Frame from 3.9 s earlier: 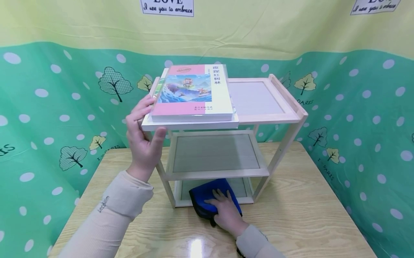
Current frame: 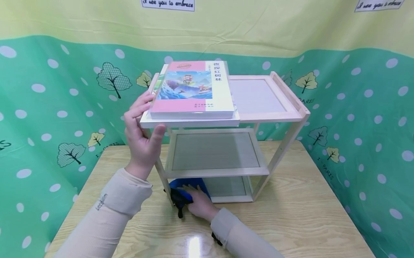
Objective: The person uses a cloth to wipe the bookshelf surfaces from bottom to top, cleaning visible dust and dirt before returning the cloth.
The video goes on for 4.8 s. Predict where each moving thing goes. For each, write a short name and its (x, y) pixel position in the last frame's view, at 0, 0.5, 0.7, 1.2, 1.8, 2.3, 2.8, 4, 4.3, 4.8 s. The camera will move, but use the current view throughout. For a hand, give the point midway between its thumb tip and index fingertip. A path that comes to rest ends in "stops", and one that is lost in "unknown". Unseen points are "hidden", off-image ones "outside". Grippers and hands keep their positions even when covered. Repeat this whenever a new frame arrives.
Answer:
blue and black cloth: (188, 193) (189, 194) (190, 195) (192, 196) (192, 197) (195, 197) (198, 197) (204, 197) (205, 197) (208, 197)
right hand: (182, 198) (181, 201) (181, 201) (182, 204) (185, 207) (190, 208) (194, 208) (202, 207) (203, 207) unknown

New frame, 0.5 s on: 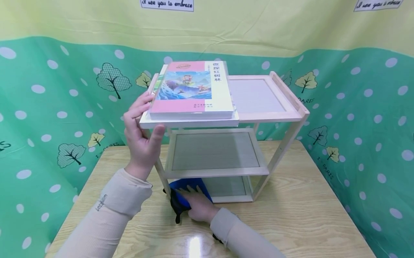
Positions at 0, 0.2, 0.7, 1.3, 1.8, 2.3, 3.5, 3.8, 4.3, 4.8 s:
blue and black cloth: (189, 194) (190, 195) (192, 196) (192, 197) (195, 197) (198, 197) (204, 197) (205, 197) (208, 197) (210, 197)
right hand: (181, 201) (181, 201) (182, 205) (185, 207) (190, 208) (194, 208) (202, 208) (203, 207) unknown

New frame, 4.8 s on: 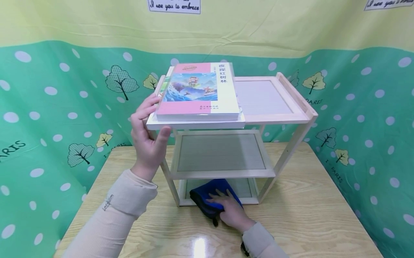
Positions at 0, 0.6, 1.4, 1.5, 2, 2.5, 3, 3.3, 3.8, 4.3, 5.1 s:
blue and black cloth: (215, 198) (218, 198) (222, 198) (222, 197) (224, 198) (227, 198) (231, 197) (234, 196) stops
right hand: (214, 208) (217, 207) (222, 206) (222, 206) (224, 206) (227, 206) (231, 206) (235, 205) stops

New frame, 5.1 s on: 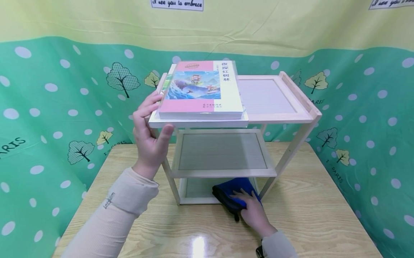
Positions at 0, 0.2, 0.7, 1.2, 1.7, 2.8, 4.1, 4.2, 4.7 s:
blue and black cloth: (236, 196) (236, 196) (236, 195) (235, 196) (235, 199) (234, 198) (237, 196) (238, 193) (241, 183)
right hand: (237, 204) (237, 204) (238, 204) (239, 203) (241, 203) (244, 202) (243, 193) (244, 190) (246, 181)

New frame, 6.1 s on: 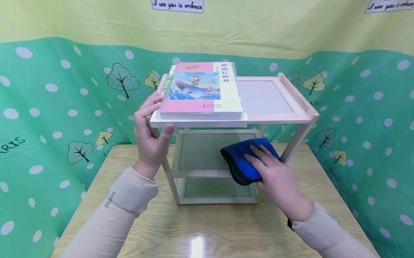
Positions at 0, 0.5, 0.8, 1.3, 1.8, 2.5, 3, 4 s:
blue and black cloth: (250, 161) (251, 164) (252, 166) (251, 166) (249, 167) (239, 167) (231, 167) (210, 166)
right hand: (252, 165) (248, 171) (245, 175) (244, 177) (240, 177) (231, 176) (220, 176) (199, 177)

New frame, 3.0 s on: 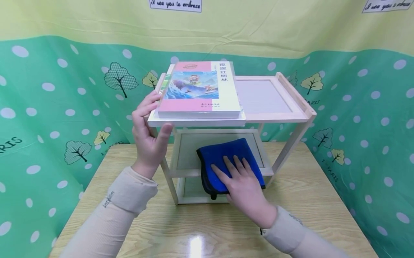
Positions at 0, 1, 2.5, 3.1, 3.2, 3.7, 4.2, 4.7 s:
blue and black cloth: (230, 166) (208, 165) (198, 162) (198, 163) (198, 163) (201, 166) (205, 167) (210, 167)
right hand: (219, 176) (198, 177) (185, 174) (186, 178) (187, 178) (193, 180) (197, 181) (204, 181)

